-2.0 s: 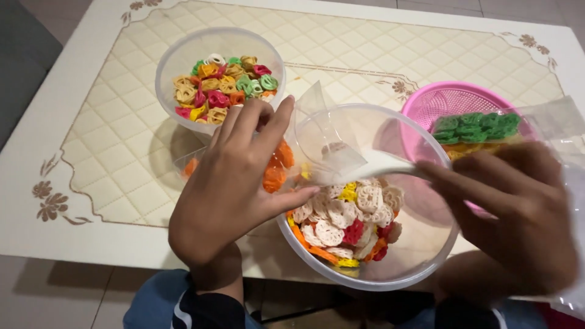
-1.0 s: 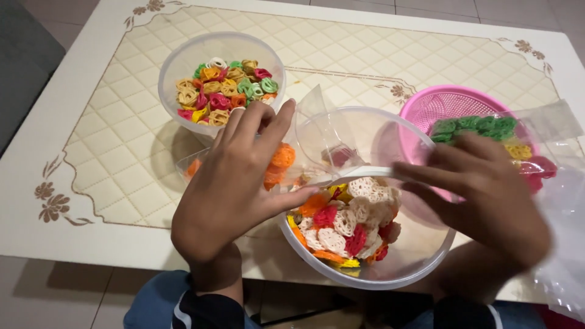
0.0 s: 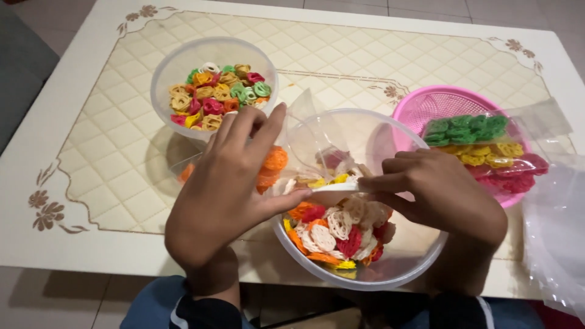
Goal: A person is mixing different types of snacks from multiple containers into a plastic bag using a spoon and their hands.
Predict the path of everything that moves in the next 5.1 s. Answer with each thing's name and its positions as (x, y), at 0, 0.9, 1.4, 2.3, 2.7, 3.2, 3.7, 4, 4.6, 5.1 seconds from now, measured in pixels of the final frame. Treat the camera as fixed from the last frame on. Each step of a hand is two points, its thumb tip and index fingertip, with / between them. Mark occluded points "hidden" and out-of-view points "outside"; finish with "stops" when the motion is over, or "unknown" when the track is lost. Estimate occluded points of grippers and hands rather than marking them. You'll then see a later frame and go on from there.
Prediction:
white plastic spoon: (334, 191) (330, 189) (339, 195) (339, 189) (323, 177) (308, 194) (324, 192) (334, 192) (384, 171) (315, 194)
orange flower cracker: hidden (296, 216) (296, 217) (291, 186) hidden hidden hidden hidden hidden hidden
left hand: (311, 193)/(287, 109) (312, 195)/(288, 110) (311, 193)/(288, 111) (308, 191)/(288, 108) (310, 190)/(288, 110) (308, 180)/(277, 102) (304, 184)/(275, 104) (303, 184)/(275, 101) (306, 187)/(277, 103) (305, 184)/(279, 103)
right hand: (378, 195)/(359, 187) (371, 196)/(358, 190) (392, 183)/(384, 179) (384, 195)/(378, 183) (374, 182)/(357, 178) (350, 188)/(343, 195) (366, 197)/(354, 193) (389, 191)/(370, 184) (446, 199)/(428, 185) (340, 181)/(364, 194)

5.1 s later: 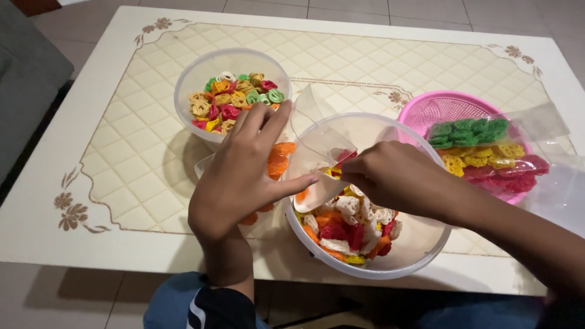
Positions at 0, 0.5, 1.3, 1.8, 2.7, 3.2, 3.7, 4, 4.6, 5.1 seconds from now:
white plastic spoon: (324, 188) (349, 179) (424, 103) (346, 204) (428, 101) (374, 164) (339, 194) (361, 184) (383, 102) (426, 217)
orange flower cracker: (302, 195) (310, 176) hidden hidden hidden hidden hidden hidden hidden hidden
orange flower cracker: (327, 218) (327, 218) (327, 218) (327, 220) (377, 105) hidden hidden hidden hidden hidden
orange flower cracker: hidden hidden hidden hidden (299, 197) (299, 197) (306, 202) (313, 189) (318, 130) hidden
right hand: (348, 176)/(370, 188) (409, 180)/(394, 175) (502, 175)/(492, 142) (378, 200)/(374, 203) (504, 109)/(491, 110) (438, 173)/(431, 164) (378, 193)/(379, 196) (426, 181)/(417, 188) (470, 132)/(457, 105) (474, 190)/(449, 173)

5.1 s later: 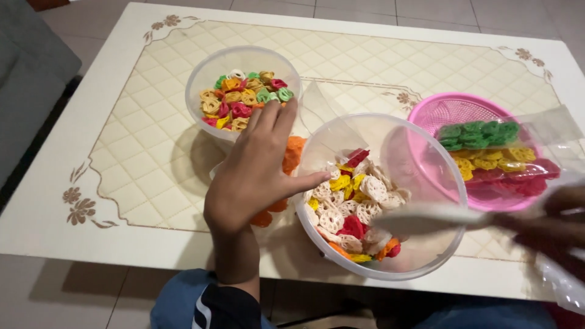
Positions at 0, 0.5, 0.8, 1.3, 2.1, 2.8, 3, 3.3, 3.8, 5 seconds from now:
white plastic spoon: (434, 218) (393, 179) (381, 233) (362, 242) (403, 153) (396, 169) (348, 203) (359, 228) (350, 227) (354, 204)
orange flower cracker: hidden hidden (352, 251) (350, 248) (365, 159) (317, 144) stops
orange flower cracker: hidden hidden (322, 231) (322, 231) (322, 231) (322, 231) (322, 231) hidden hidden (319, 217)
right hand: (484, 193)/(458, 175) (450, 200)/(425, 190) (422, 227)/(409, 221) (389, 236)/(403, 238) (473, 142)/(452, 137) (473, 176)/(449, 159) (396, 201)/(386, 199) (400, 225)/(388, 224) (403, 227)/(402, 225) (417, 193)/(399, 188)

